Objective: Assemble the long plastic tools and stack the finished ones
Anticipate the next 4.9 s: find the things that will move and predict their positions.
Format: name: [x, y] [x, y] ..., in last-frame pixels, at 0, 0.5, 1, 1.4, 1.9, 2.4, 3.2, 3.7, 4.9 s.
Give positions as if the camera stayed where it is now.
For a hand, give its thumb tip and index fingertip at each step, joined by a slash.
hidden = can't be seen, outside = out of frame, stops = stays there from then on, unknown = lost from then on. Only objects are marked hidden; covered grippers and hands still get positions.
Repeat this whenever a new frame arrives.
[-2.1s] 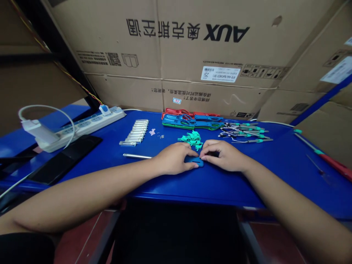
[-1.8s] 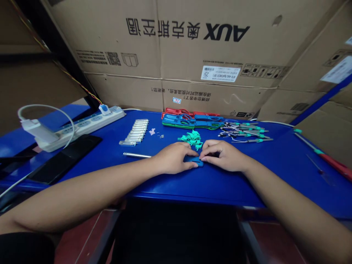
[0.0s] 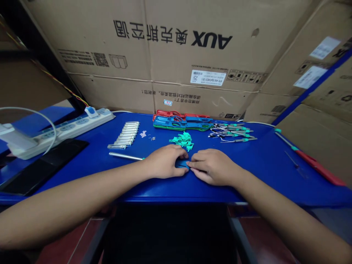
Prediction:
small red-handled screwdriver: [297, 166] [296, 163] [297, 154] [200, 150] [189, 150] [188, 151] [184, 152] [186, 152] [190, 150]
left hand: [187, 170]/[188, 161] [190, 170]/[191, 159] [189, 171]/[189, 157] [190, 171]/[189, 159] [189, 171]/[189, 159] [190, 171]/[189, 159] [188, 169]/[188, 158] [194, 160]/[194, 165] [193, 161]/[194, 165]
right hand: [194, 169]/[188, 166] [280, 156]/[286, 163] [296, 149]/[282, 146] [218, 145]/[202, 149] [209, 144]/[196, 148] [210, 145]/[196, 148] [185, 144]/[196, 143] [189, 144]/[190, 142] [195, 142]/[192, 140]

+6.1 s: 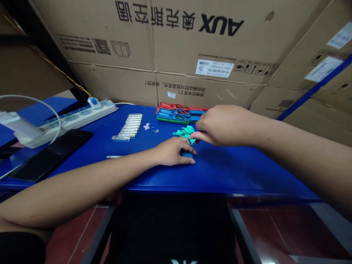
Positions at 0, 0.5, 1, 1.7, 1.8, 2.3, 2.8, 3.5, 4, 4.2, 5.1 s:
long blue lighter with metal nozzle: [186, 155] [186, 155] [185, 155] [185, 155] [185, 154] [165, 157] [170, 153] [177, 126] [205, 126] [262, 135] [285, 146]
small red-handled screwdriver: [196, 142] [194, 141] [193, 144] [193, 144] [193, 143] [233, 146] stops
left hand: [194, 164]/[197, 156] [194, 165]/[197, 156] [191, 164]/[192, 153] [191, 164]/[191, 153] [191, 164]/[191, 153] [176, 154]/[175, 145] [160, 160]/[158, 154] [164, 131]/[162, 126] [177, 153]/[159, 152] [181, 162]/[166, 159] [163, 118]/[163, 119]
right hand: [193, 135]/[207, 134] [191, 137]/[204, 135] [195, 144]/[198, 139] [200, 143]/[198, 141] [197, 144]/[197, 141] [235, 145]/[233, 145] [196, 159]/[188, 146] [183, 140]/[180, 130] [208, 142]/[206, 128] [256, 147]/[258, 135] [277, 140]/[281, 137]

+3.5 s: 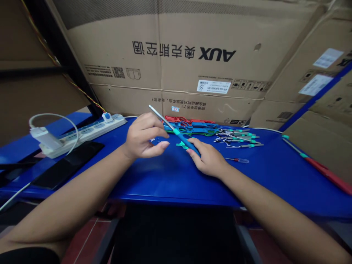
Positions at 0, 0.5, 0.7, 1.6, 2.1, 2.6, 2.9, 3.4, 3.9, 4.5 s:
long blue lighter with metal nozzle: [181, 138] [206, 139] [261, 147] [287, 157] [289, 160] [291, 164] stops
blue plastic handle half-shell: hidden hidden hidden [180, 127] [197, 153] [194, 176] stops
metal nozzle with green collar and wires: hidden hidden hidden hidden [245, 140] [238, 142] [211, 150] [207, 164] [212, 174] [211, 184]
left hand: [170, 143]/[168, 139] [181, 164]/[165, 163] [186, 172]/[171, 169] [168, 130]/[168, 131] [180, 153]/[181, 155] [187, 165]/[186, 164] [187, 164]/[191, 150] [186, 165]/[188, 159] [188, 169]/[190, 171] [188, 172]/[191, 172]
right hand: [187, 151]/[184, 142] [210, 153]/[208, 140] [257, 158]/[258, 146] [280, 151]/[283, 147] [245, 148]/[241, 146] [242, 143]/[237, 143] [218, 152]/[213, 153] [211, 166]/[208, 166] [216, 177]/[213, 176] [215, 185]/[212, 186]

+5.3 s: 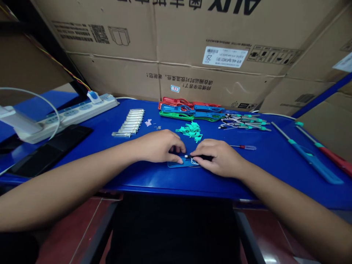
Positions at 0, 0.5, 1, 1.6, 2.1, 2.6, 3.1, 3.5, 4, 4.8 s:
blue plastic handle half-shell: [186, 163] [184, 162] [191, 159] [199, 159] stops
metal nozzle with green collar and wires: [197, 163] [196, 164] [214, 164] [213, 164] [211, 161] [211, 164] [211, 164] [201, 164] [202, 166] [198, 167]
left hand: [182, 163]/[187, 155] [181, 159]/[185, 158] [180, 155]/[188, 155] [191, 162]/[194, 163] [193, 162]/[195, 164] [194, 163]/[194, 164] [191, 164]/[195, 164] [192, 164]/[195, 165] [191, 167]/[193, 167] [191, 167]/[192, 167]
right hand: [195, 158]/[190, 157] [196, 159]/[189, 159] [211, 152]/[203, 151] [217, 168]/[211, 162] [217, 162]/[209, 162] [215, 165]/[211, 165] [214, 166]/[213, 164] [204, 170]/[200, 165] [207, 176]/[204, 175] [204, 168]/[199, 170]

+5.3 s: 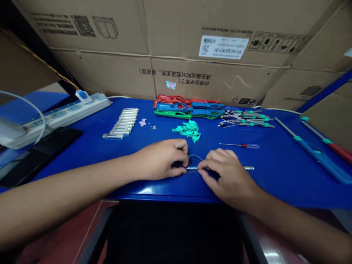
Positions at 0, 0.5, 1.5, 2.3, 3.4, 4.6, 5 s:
blue plastic handle half-shell: [193, 161] [193, 162] [194, 161] [187, 154] [190, 158] [180, 155] [179, 154]
metal nozzle with green collar and wires: [196, 168] [195, 169] [200, 167] [212, 159] [194, 162] [190, 160] [189, 160]
green plastic trigger: hidden hidden hidden [196, 141] [189, 154] [186, 154] [184, 154]
left hand: [187, 171]/[187, 169] [187, 171]/[189, 172] [190, 170]/[188, 169] [178, 160]/[184, 160] [187, 174]/[186, 171] [178, 160]/[187, 151] [180, 161]/[189, 150]
right hand: [201, 169]/[199, 172] [201, 168]/[198, 172] [206, 166]/[203, 167] [200, 143]/[198, 141] [197, 156]/[197, 160] [191, 156]/[191, 161] [189, 155]/[190, 158]

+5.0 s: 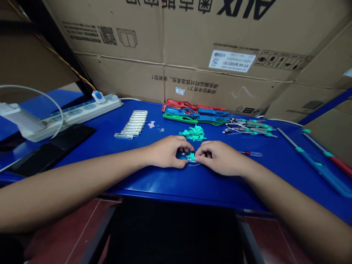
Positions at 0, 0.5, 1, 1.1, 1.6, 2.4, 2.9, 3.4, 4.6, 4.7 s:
metal nozzle with green collar and wires: [196, 163] [195, 164] [216, 162] [217, 162] [214, 164] stops
clear lighter fuel tank: [124, 136] [124, 136] [124, 136] [124, 136] [124, 136] [124, 136] [124, 136] [124, 136] [178, 142] [179, 142]
tiny pink plastic lever: hidden hidden hidden hidden hidden [152, 125] [154, 125] [181, 134] [186, 138] [187, 137]
left hand: [187, 164]/[195, 153] [191, 165]/[194, 155] [191, 165]/[196, 152] [191, 162]/[197, 147] [130, 129]/[133, 129] [148, 127]/[147, 127] [151, 129]/[148, 128] [179, 134]/[179, 137] [182, 146]/[191, 139] [183, 146]/[192, 138]
right hand: [195, 158]/[196, 161] [194, 157]/[196, 162] [206, 142]/[212, 148] [214, 134]/[218, 140] [206, 142]/[203, 138] [204, 146]/[200, 144] [202, 149]/[198, 147] [182, 142]/[181, 138] [190, 141]/[188, 142] [191, 139]/[188, 141]

